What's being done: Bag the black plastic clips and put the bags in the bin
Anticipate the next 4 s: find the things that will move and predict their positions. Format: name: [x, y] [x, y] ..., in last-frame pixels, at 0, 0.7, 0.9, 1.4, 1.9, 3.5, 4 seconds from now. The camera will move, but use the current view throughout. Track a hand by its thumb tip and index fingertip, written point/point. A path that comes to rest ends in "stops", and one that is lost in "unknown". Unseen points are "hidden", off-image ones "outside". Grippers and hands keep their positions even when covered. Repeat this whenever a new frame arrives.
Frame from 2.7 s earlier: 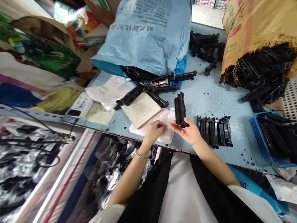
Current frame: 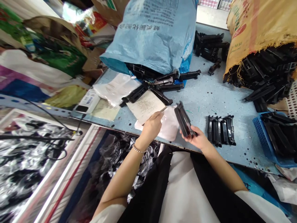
black plastic clip: [184, 121] [171, 148] hidden hidden hidden hidden hidden
black plastic clip: [213, 131] [213, 131] [214, 129] [198, 129] [183, 108] hidden hidden
black plastic clip: [222, 131] [222, 131] [222, 131] [222, 131] [222, 131] [210, 132] [198, 122]
clear plastic bag: [168, 116] [164, 142] hidden hidden hidden hidden hidden
left hand: [158, 121]/[165, 114] [161, 150]/[170, 141] [142, 165]/[144, 164] [169, 124]/[170, 124] [166, 122]/[167, 123] unknown
right hand: [189, 127]/[183, 128] [185, 148]/[180, 136] [208, 136]/[214, 130] [198, 139]/[199, 132] [186, 114]/[182, 115] [211, 141]/[216, 129] [198, 130]/[195, 126]

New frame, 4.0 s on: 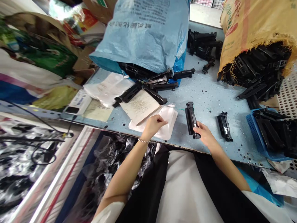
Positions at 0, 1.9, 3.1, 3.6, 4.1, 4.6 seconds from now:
black plastic clip: [225, 126] [213, 124] [182, 125] [173, 134] [150, 144] hidden
clear plastic bag: hidden [161, 122] [165, 118] [168, 126] [149, 141] hidden
left hand: [167, 122]/[164, 124] [148, 150]/[142, 157] [154, 122]/[161, 116] [163, 138]/[172, 124] [153, 156]/[158, 146] [143, 147]/[141, 149]
right hand: [193, 128]/[190, 125] [211, 130]/[203, 126] [182, 130]/[181, 134] [173, 137]/[174, 137] [172, 145]/[167, 141] [197, 126]/[194, 125]

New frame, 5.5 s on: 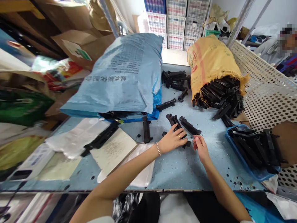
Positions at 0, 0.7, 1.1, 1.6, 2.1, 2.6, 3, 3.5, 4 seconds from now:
black plastic clip: [176, 128] [179, 143] [180, 152] [173, 155] [176, 154] [184, 170] stops
black plastic clip: [190, 127] [190, 127] [190, 127] [190, 127] [190, 127] [175, 143] [181, 159] [169, 150] [186, 165]
left hand: [183, 141]/[188, 139] [182, 145]/[177, 131] [183, 156]/[177, 139] [175, 148]/[175, 137] [178, 154]/[175, 143] [178, 142]/[169, 131] [182, 156]/[180, 143] [169, 147]/[170, 141] [161, 144]/[164, 139]
right hand: [195, 136]/[193, 136] [187, 144]/[185, 150] [183, 152]/[188, 150] [183, 157]/[184, 156] [183, 152]/[186, 157] [183, 155]/[181, 149] [184, 152]/[189, 150] [174, 165]/[179, 168] [169, 137]/[167, 141]

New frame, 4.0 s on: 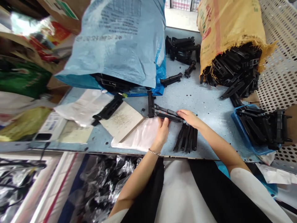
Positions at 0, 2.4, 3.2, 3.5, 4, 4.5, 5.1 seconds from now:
black plastic clip: [168, 114] [172, 124] [186, 136] stops
black plastic clip: [151, 104] [151, 104] [149, 97] [161, 101] [185, 124] [175, 125] [183, 133]
right hand: [176, 113]/[173, 117] [177, 142]/[179, 143] [197, 125]/[197, 125] [192, 122]/[190, 120] [190, 121]/[192, 124] [178, 142]/[182, 142] [207, 130]/[206, 128]

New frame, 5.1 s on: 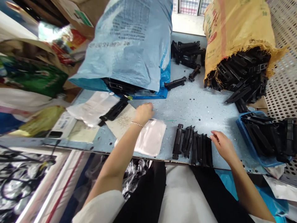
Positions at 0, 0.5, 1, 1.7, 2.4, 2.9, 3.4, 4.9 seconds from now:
black plastic clip: [114, 111] [121, 105] [137, 104] [186, 131] [179, 128] [166, 137] [176, 133] [164, 126]
left hand: [152, 112]/[154, 110] [148, 103]/[153, 102] [144, 102]/[147, 96] [192, 133]/[187, 122] [183, 120]/[183, 114] [172, 133]/[170, 126] [173, 132]/[171, 124] [150, 137]/[148, 138]
right hand: [210, 136]/[209, 133] [261, 133]/[254, 130] [286, 127]/[280, 122] [196, 125]/[197, 120] [181, 145]/[185, 142] [196, 143]/[197, 134] [182, 150]/[181, 134] [163, 139]/[163, 138]

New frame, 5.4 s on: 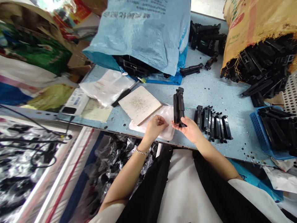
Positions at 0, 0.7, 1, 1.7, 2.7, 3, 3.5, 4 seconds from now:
black plastic clip: [198, 118] [198, 118] [198, 118] [198, 118] [197, 119] [193, 120] [184, 126] [178, 129]
black plastic clip: [179, 107] [177, 106] [178, 108] [172, 131] hidden hidden hidden hidden
left hand: [169, 124]/[164, 121] [169, 124]/[164, 122] [156, 120]/[156, 117] [160, 132]/[169, 120] [134, 149]/[134, 153] [169, 126]/[170, 127] [162, 123]/[162, 122] [163, 122]/[159, 119]
right hand: [181, 118]/[178, 119] [180, 116]/[178, 117] [178, 115]/[177, 117] [179, 130]/[174, 137] [194, 130]/[199, 131] [196, 130]/[198, 132] [190, 131]/[188, 134] [189, 133]/[188, 138]

